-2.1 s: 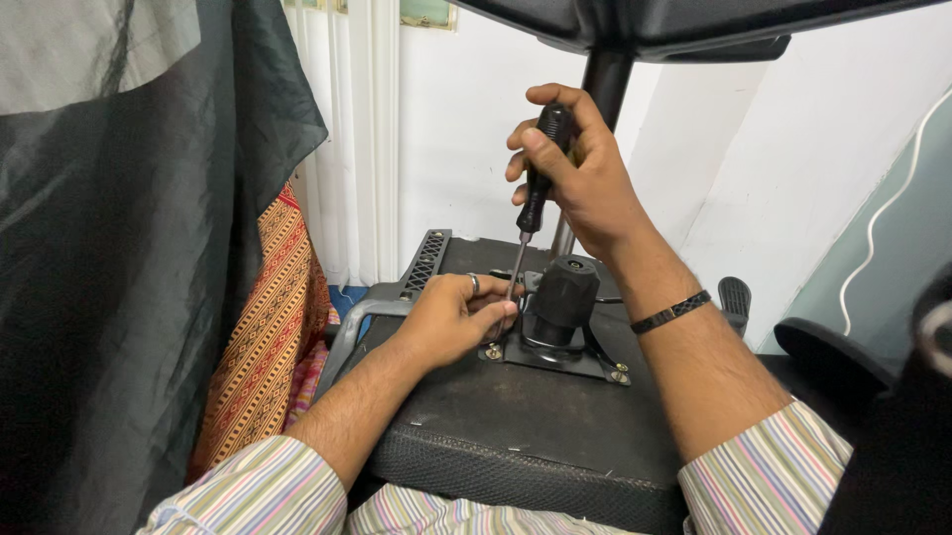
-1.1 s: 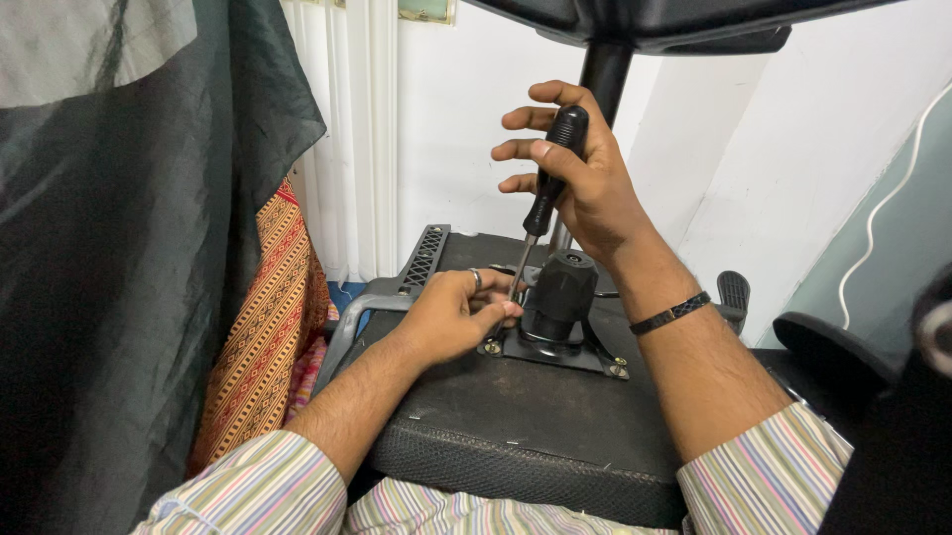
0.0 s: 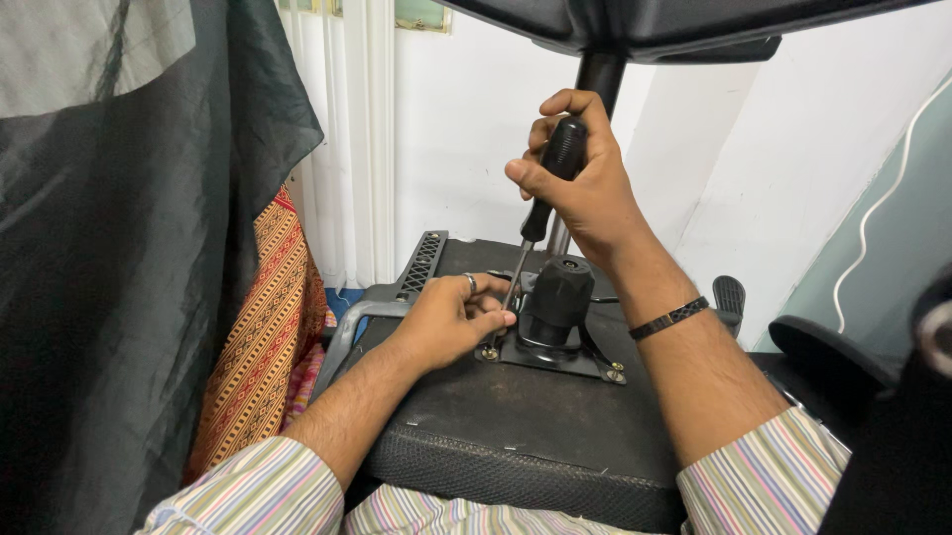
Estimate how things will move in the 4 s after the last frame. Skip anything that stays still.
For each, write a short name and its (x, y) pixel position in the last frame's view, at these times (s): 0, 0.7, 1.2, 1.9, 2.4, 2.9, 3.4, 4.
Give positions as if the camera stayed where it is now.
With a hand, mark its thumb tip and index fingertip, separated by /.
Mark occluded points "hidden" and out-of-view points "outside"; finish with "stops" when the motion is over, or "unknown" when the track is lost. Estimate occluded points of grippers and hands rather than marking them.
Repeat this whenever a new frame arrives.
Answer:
left hand: (506, 319)/(509, 292) (506, 322)/(513, 305) (507, 317)/(507, 283) (508, 317)/(516, 303) (506, 324)/(511, 307) (453, 233)/(477, 273) outside/(313, 26) (515, 290)/(521, 291)
right hand: (511, 168)/(537, 108) (538, 150)/(557, 106) (540, 143)/(541, 105) (556, 147)/(557, 100) (524, 152)/(552, 104) (547, 146)/(549, 102) (554, 142)/(554, 100) (533, 148)/(558, 97)

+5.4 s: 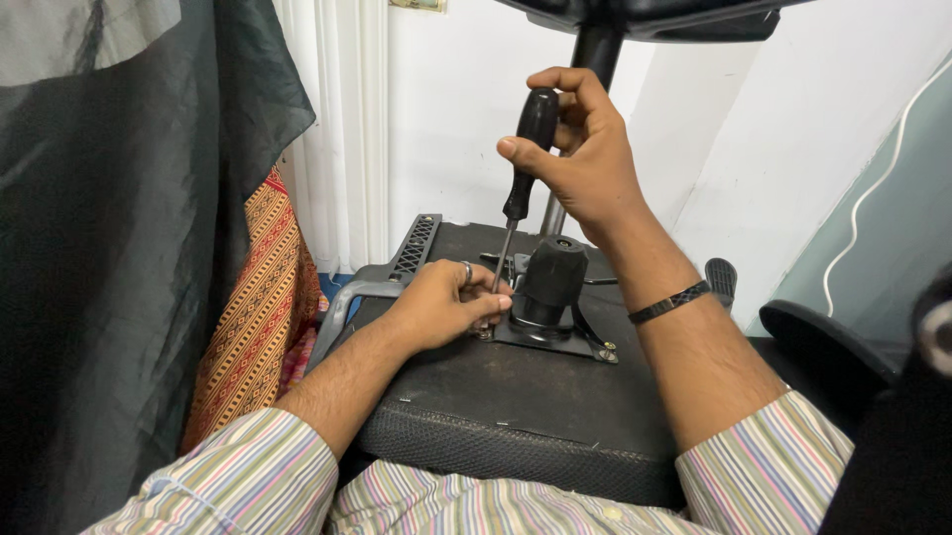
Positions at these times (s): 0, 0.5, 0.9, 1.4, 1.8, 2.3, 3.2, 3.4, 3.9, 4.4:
black-handled screwdriver: (518, 201) (518, 196) (525, 202) (533, 205) (498, 202) (505, 203) (514, 201) (542, 194) (672, 192) (657, 203)
left hand: (499, 304)/(502, 300) (504, 298)/(513, 288) (500, 301)/(506, 292) (500, 299)/(509, 300) (495, 300)/(502, 308) (495, 302)/(503, 308) (496, 300)/(504, 308) (511, 294)/(514, 302) (638, 302)/(633, 313) (632, 300)/(636, 312)
right hand: (508, 139)/(528, 85) (516, 131)/(538, 80) (517, 135)/(526, 82) (521, 117)/(540, 108) (489, 61)/(500, 123) (511, 78)/(523, 113) (530, 75)/(521, 105) (584, 45)/(554, 86) (724, 38)/(686, 68) (695, 66)/(649, 83)

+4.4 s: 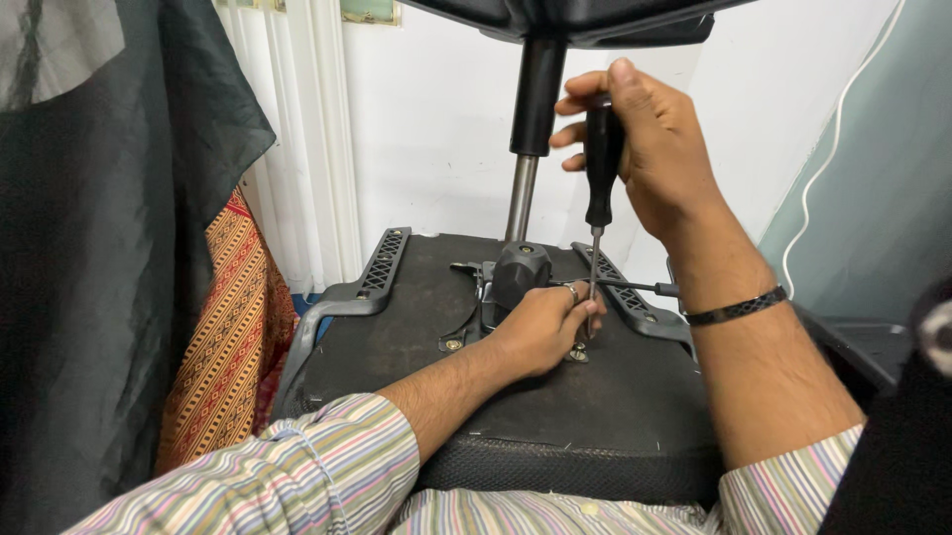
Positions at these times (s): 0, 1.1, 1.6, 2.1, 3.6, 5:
black-handled screwdriver: (599, 207) (606, 206) (603, 205) (630, 212) (629, 213) (615, 209)
left hand: (590, 302)/(596, 313) (592, 303)/(591, 313) (593, 315)/(591, 303) (580, 299)/(591, 287) (589, 317)/(591, 318) (590, 317)/(593, 321)
right hand: (620, 75)/(580, 92) (625, 119)/(599, 99) (595, 130)/(599, 100) (623, 107)/(641, 104) (641, 97)/(648, 105) (658, 106)/(627, 110)

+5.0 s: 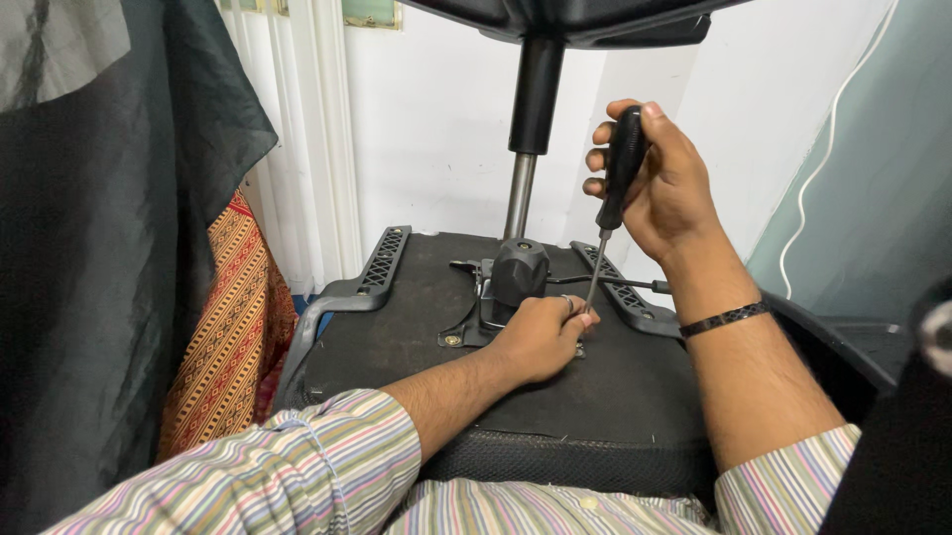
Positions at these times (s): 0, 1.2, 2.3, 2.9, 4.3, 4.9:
black-handled screwdriver: (611, 210) (610, 213) (591, 214) (621, 215) stops
left hand: (588, 316)/(591, 320) (594, 291)/(600, 267) (593, 303)/(593, 273) (587, 299)/(596, 278) (585, 301)/(597, 281) (588, 310)/(588, 282)
right hand: (652, 109)/(622, 113) (646, 117)/(624, 103) (605, 145)/(605, 108) (634, 132)/(633, 112) (621, 146)/(619, 107) (603, 142)/(622, 103)

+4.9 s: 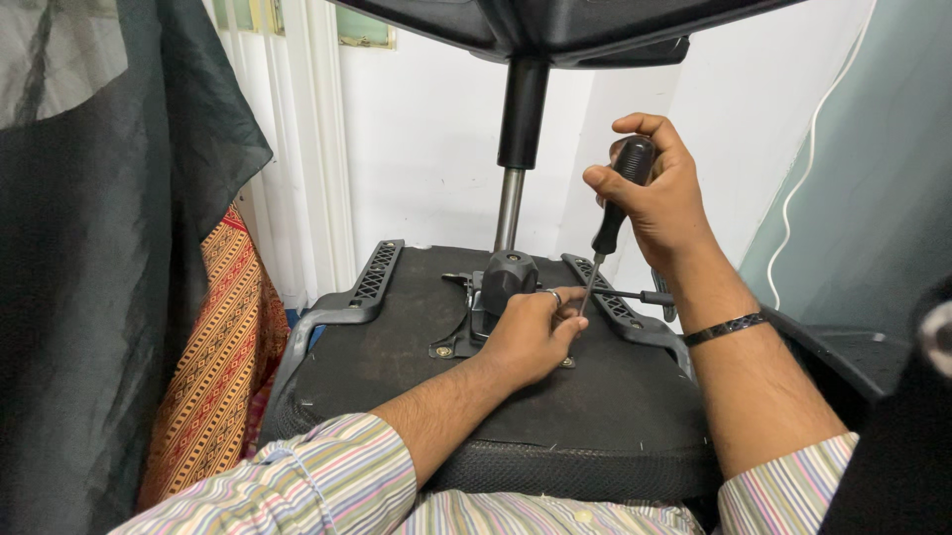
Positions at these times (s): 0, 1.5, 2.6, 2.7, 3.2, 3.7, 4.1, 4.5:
black-handled screwdriver: (607, 233) (590, 225) (596, 231) (594, 234) (588, 235) (514, 199) (497, 216) (481, 222)
left hand: (579, 321)/(579, 294) (572, 314)/(582, 319) (581, 310)/(582, 330) (581, 310)/(582, 330) (580, 309)/(584, 329) (499, 288)/(493, 285) (471, 314)/(471, 309) (456, 315)/(463, 312)
right hand: (591, 158)/(609, 120) (620, 107)/(596, 145) (617, 123)/(605, 150) (614, 121)/(601, 150) (605, 115)/(589, 154) (586, 82)/(530, 110) (522, 128)/(490, 139) (500, 142)/(482, 138)

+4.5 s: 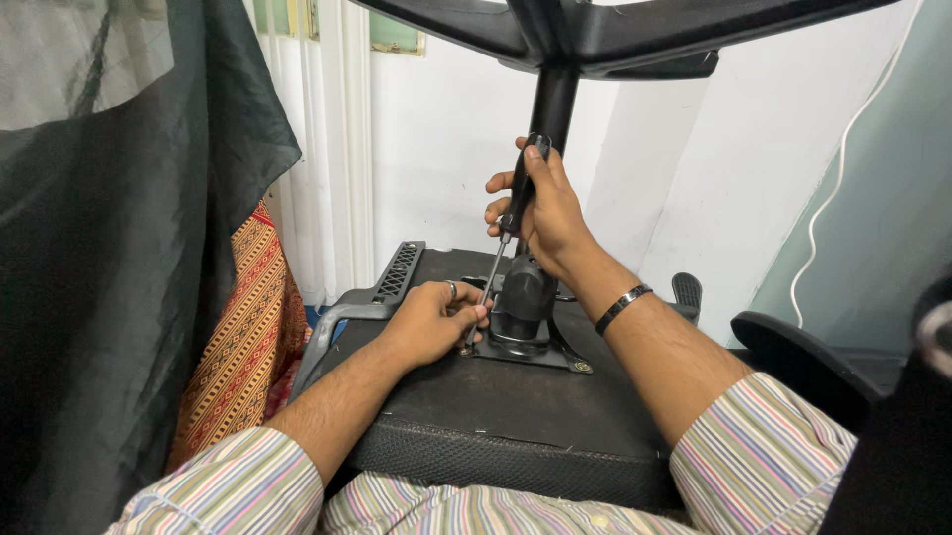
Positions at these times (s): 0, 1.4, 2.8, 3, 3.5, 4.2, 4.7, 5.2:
black-handled screwdriver: (512, 221) (487, 224) (483, 224) (485, 223) (477, 226) (474, 225) (502, 217) (674, 180)
left hand: (482, 310)/(489, 308) (474, 310)/(478, 317) (474, 308)/(476, 317) (474, 306)/(476, 314) (475, 323)/(476, 318) (475, 323)/(476, 317) (484, 313)/(478, 306) (487, 228)/(491, 231)
right hand: (534, 145)/(516, 141) (477, 132)/(491, 152) (517, 107)/(481, 147) (507, 114)/(483, 149) (488, 116)/(473, 139) (478, 111)/(476, 144) (532, 102)/(508, 142) (753, 103)/(708, 122)

